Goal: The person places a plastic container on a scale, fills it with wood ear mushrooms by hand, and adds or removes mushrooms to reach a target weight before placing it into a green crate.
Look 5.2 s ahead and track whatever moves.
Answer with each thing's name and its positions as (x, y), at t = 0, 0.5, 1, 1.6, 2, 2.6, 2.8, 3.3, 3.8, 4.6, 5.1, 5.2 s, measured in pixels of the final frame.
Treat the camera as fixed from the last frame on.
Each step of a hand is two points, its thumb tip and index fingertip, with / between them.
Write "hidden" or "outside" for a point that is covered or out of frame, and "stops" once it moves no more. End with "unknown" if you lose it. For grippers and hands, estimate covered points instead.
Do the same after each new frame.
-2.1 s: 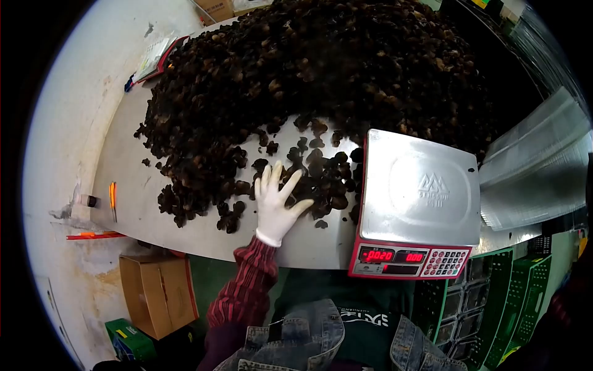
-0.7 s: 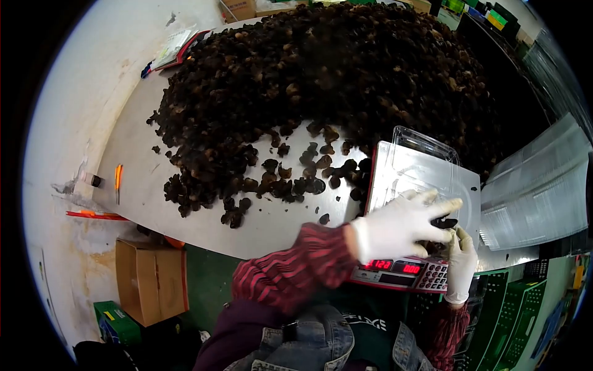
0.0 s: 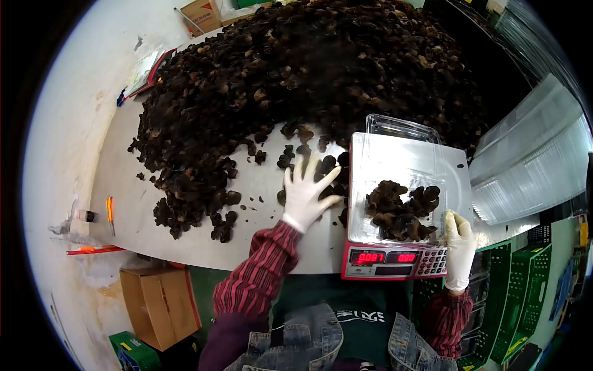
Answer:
clear plastic clamshell container: (401, 181) (401, 181) (401, 181) (401, 181) (401, 181) (401, 181) (401, 181) (401, 181) (406, 211) (495, 311) (427, 355) (431, 353)
portion of dark wood ear mushrooms: (401, 211) (401, 211) (401, 211) (401, 211) (401, 211) (401, 211) (401, 211) (401, 211) (416, 213) (494, 316) (426, 355) (430, 354)
left hand: (336, 197)/(336, 168) (315, 170)/(313, 165) (430, 246)/(451, 215) (326, 166)/(327, 159) (411, 212)/(426, 195) (295, 175)/(297, 165) (288, 172)/(288, 169) (344, 167)/(344, 155) (372, 193)/(384, 176) (412, 284)/(425, 262) (377, 258)/(385, 250) (371, 255)/(377, 248)
right hand: (449, 215)/(447, 214) (442, 218)/(445, 213) (449, 213)/(452, 204) (454, 218)/(457, 213) (450, 221)/(454, 215) (455, 226)/(457, 222) (457, 229)/(459, 223) (453, 231)/(456, 224) (455, 231)/(438, 231) (508, 333)/(512, 319) (444, 351)/(434, 361) (444, 348)/(435, 360)

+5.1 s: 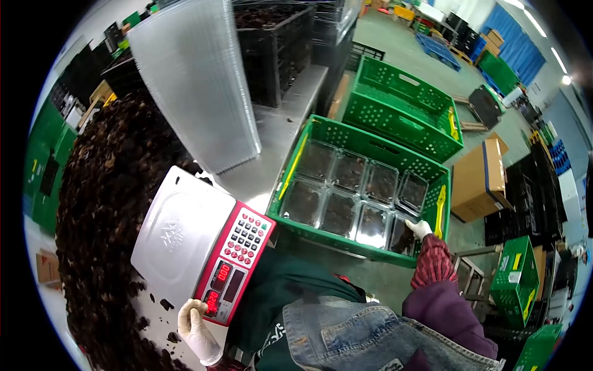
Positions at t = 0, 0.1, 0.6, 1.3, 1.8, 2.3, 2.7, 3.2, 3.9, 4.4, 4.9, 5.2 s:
left hand: (192, 310)/(191, 300) (187, 313)/(186, 305) (122, 249)/(119, 240) (153, 297)/(145, 290) (115, 255)/(103, 248) (153, 311)/(141, 296) (164, 323)/(149, 312) (164, 307)/(158, 302) (144, 331)/(152, 330) outside/(168, 370) (175, 318)/(165, 311) (154, 349)/(144, 344)
right hand: (406, 220)/(414, 231) (400, 221)/(411, 232) outside outside (157, 9)/(199, 4) (157, 12)/(182, 8) (170, 1)/(179, 7) outside (180, 262)/(181, 258) (211, 215)/(188, 211) (213, 226)/(191, 222) (227, 220)/(205, 214)

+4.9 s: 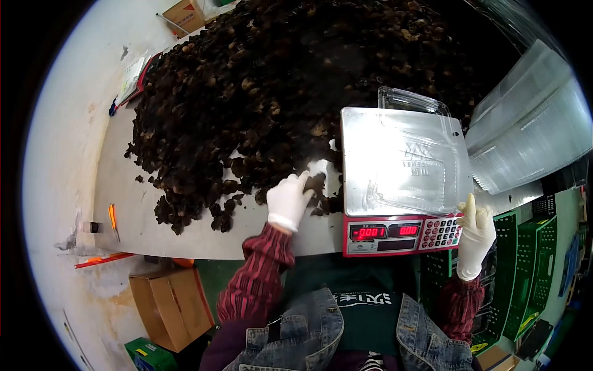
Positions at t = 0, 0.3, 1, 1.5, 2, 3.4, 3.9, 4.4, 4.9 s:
portion of dark wood ear mushrooms: hidden hidden hidden hidden hidden (269, 154) (412, 186) (395, 175) (395, 175)
left hand: (305, 189)/(305, 174) (244, 181)/(240, 166) (319, 134)/(329, 126) (185, 178)/(180, 160) (303, 166)/(306, 159) (274, 158)/(278, 140) (404, 195)/(433, 186) (312, 173)/(312, 151) (310, 128)/(308, 126)
right hand: (465, 212)/(468, 193) (467, 218)/(470, 199) (471, 216)/(474, 192) (469, 206)/(471, 187) (471, 208)/(473, 192) (450, 186)/(449, 181) (436, 181)/(434, 173) (447, 183)/(445, 180) (450, 182)/(454, 172)

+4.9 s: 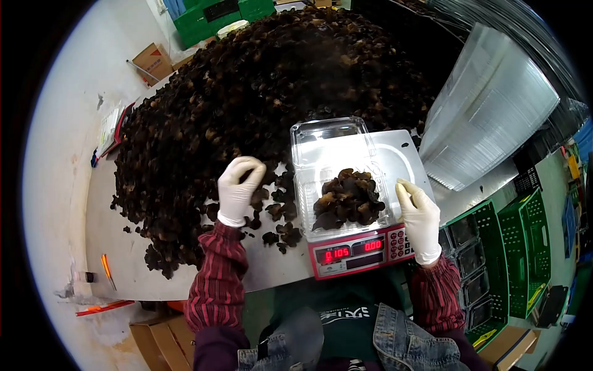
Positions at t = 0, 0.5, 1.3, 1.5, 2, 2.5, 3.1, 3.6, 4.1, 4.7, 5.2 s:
left hand: (262, 171)/(260, 169) (347, 226)/(359, 198) (351, 246)/(362, 213) (241, 238)/(240, 215) (243, 231)/(233, 212) (330, 220)/(324, 208) (186, 218)/(178, 207) (237, 239)/(230, 223) (270, 219)/(268, 215) (326, 181)/(327, 159) (301, 150)/(294, 129)
right hand: (398, 193)/(402, 182) (388, 199)/(391, 188) (372, 219)/(368, 217) (401, 209)/(399, 203) (379, 194)/(386, 184) (355, 193)/(352, 181) (402, 191)/(402, 185) (330, 236)/(344, 228) (386, 176)/(390, 168) (414, 194)/(411, 191) (419, 200)/(416, 198)

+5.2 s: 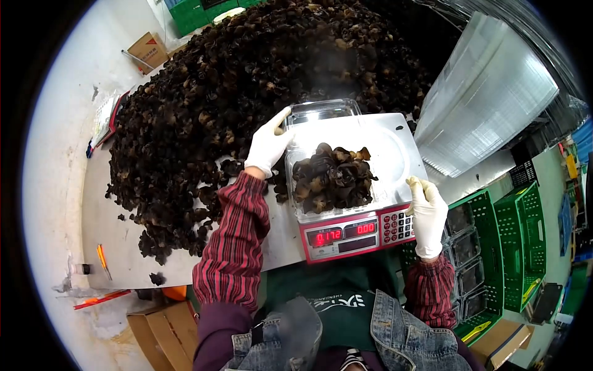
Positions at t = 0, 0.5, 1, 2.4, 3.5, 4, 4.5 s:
clear plastic clamshell container: (331, 160) (332, 181) (423, 214) hidden hidden hidden hidden
portion of dark wood ear mushrooms: (333, 178) (330, 179) (411, 208) hidden hidden hidden hidden
left hand: (294, 131)/(286, 110) (294, 212)/(287, 192) (350, 240)/(347, 215) (272, 184)/(263, 169) (271, 174)/(270, 170) (257, 171)/(257, 166) (185, 194)/(175, 178)
right hand: (413, 182)/(410, 181) (381, 188)/(369, 189) (458, 228)/(449, 216) (533, 53)/(542, 75) (545, 81)/(550, 65) (389, 207)/(396, 191) (420, 189)/(420, 192)

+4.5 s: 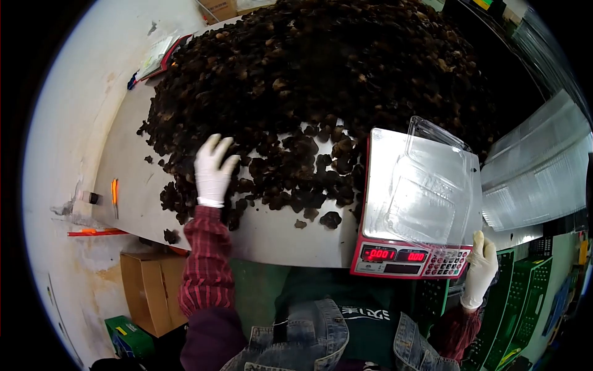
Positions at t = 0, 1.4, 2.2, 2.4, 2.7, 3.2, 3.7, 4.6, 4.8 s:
portion of dark wood ear mushrooms: (301, 185) (429, 216) (418, 206) stops
left hand: (237, 159)/(231, 139) (432, 240)/(452, 221) (356, 193)/(354, 165) (345, 183)/(344, 173) (362, 156)/(364, 147) (436, 239)/(453, 209) (309, 156)/(313, 147) (419, 201)/(425, 185) (424, 179)/(431, 164)
right hand: (477, 237)/(475, 239) (457, 214)/(453, 210) (460, 220)/(460, 216) (460, 218)/(464, 213) (461, 221)/(468, 214) (451, 216)/(457, 199) (474, 221)/(478, 212) (462, 233)/(465, 224) (460, 236)/(463, 229)

